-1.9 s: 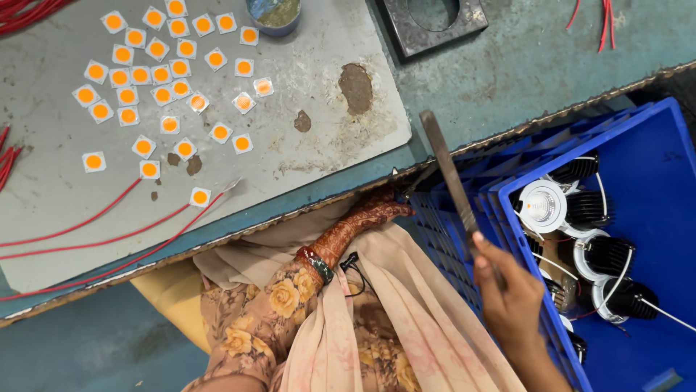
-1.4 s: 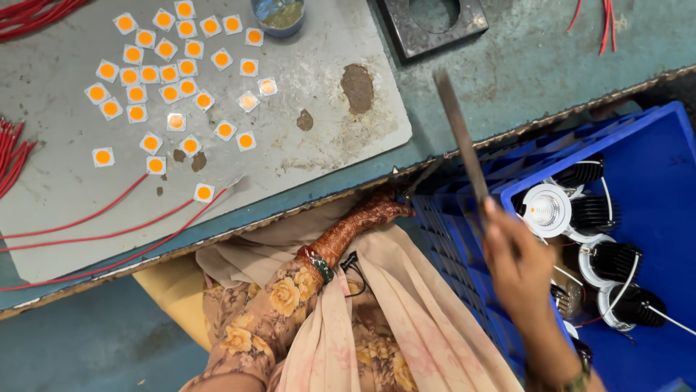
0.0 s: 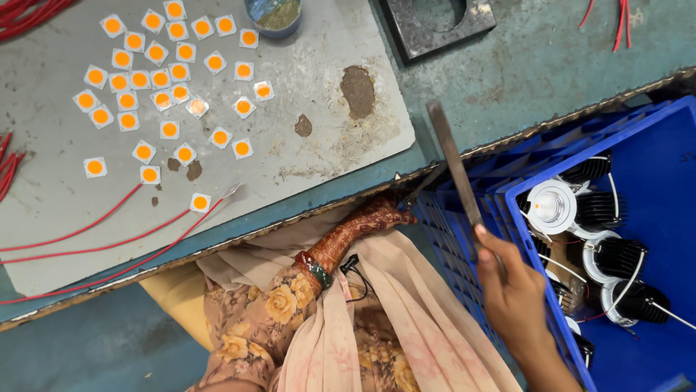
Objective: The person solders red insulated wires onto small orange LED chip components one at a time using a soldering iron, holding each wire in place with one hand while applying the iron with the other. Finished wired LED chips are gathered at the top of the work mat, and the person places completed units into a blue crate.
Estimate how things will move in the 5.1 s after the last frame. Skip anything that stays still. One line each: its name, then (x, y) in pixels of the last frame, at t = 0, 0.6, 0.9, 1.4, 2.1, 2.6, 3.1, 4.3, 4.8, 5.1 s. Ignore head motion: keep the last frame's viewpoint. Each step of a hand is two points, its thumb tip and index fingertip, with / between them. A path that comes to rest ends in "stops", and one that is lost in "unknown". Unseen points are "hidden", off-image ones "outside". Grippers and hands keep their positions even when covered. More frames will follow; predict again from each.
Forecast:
flat metal file: (461, 183) (464, 184) (431, 119) (445, 148) (444, 147) (505, 136) (557, 81) hidden hidden hidden
blue-handled soldering iron: hidden hidden hidden hidden hidden hidden (416, 203) (407, 218) (419, 217) (419, 215)
right hand: (480, 247)/(480, 225) (488, 244)/(485, 219) (466, 189)/(462, 166) (466, 210)/(464, 187) (470, 211)/(466, 191) (533, 196)/(547, 168) (572, 134)/(583, 120) (385, 140)/(387, 128) (384, 154)/(390, 143) (394, 135)/(402, 133)

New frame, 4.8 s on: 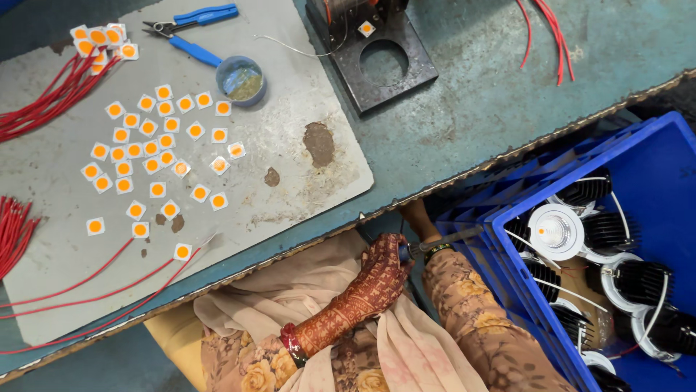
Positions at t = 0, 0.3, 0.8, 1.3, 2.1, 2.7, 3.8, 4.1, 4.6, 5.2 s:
blue-handled soldering iron: (411, 250) (409, 248) (458, 229) (364, 176) (283, 152) (196, 125) (240, 178) (231, 181) (238, 108) (253, 167)
left hand: (415, 267)/(404, 237) (416, 267)/(408, 238) (439, 257)/(442, 228) (372, 218)/(377, 170) (245, 300)/(270, 259) (169, 240)/(146, 226) (190, 231)/(184, 222) (193, 229)/(185, 224) (191, 227)/(182, 218) (196, 225)/(186, 217)
right hand: (375, 190)/(381, 179) (382, 172)/(391, 169) (437, 291)/(440, 306) (409, 235)/(403, 198) (496, 64)/(476, 95) (201, 154)/(240, 104) (231, 179)/(267, 144) (221, 179)/(258, 145) (239, 142)/(274, 91) (249, 181)/(283, 124)

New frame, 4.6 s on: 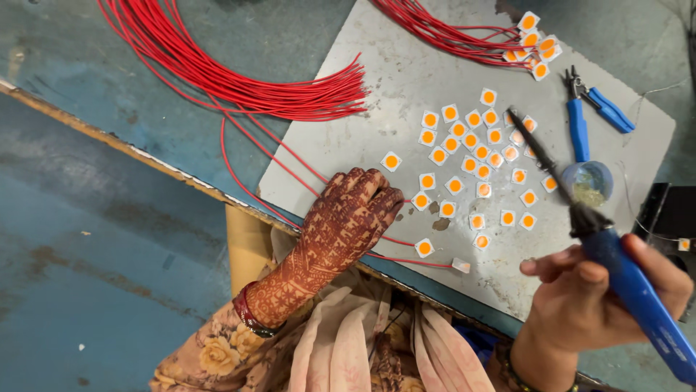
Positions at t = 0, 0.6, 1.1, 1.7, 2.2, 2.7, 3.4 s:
blue-handled soldering iron: (595, 234) (530, 261) (518, 264) (503, 263) (506, 260) (571, 239) (550, 272)
right hand: (593, 272)/(630, 253) (546, 287)/(591, 266) (530, 281)/(556, 267) (514, 272)/(537, 265) (516, 269)/(538, 262) (607, 286)/(604, 258) (583, 304)/(599, 279)

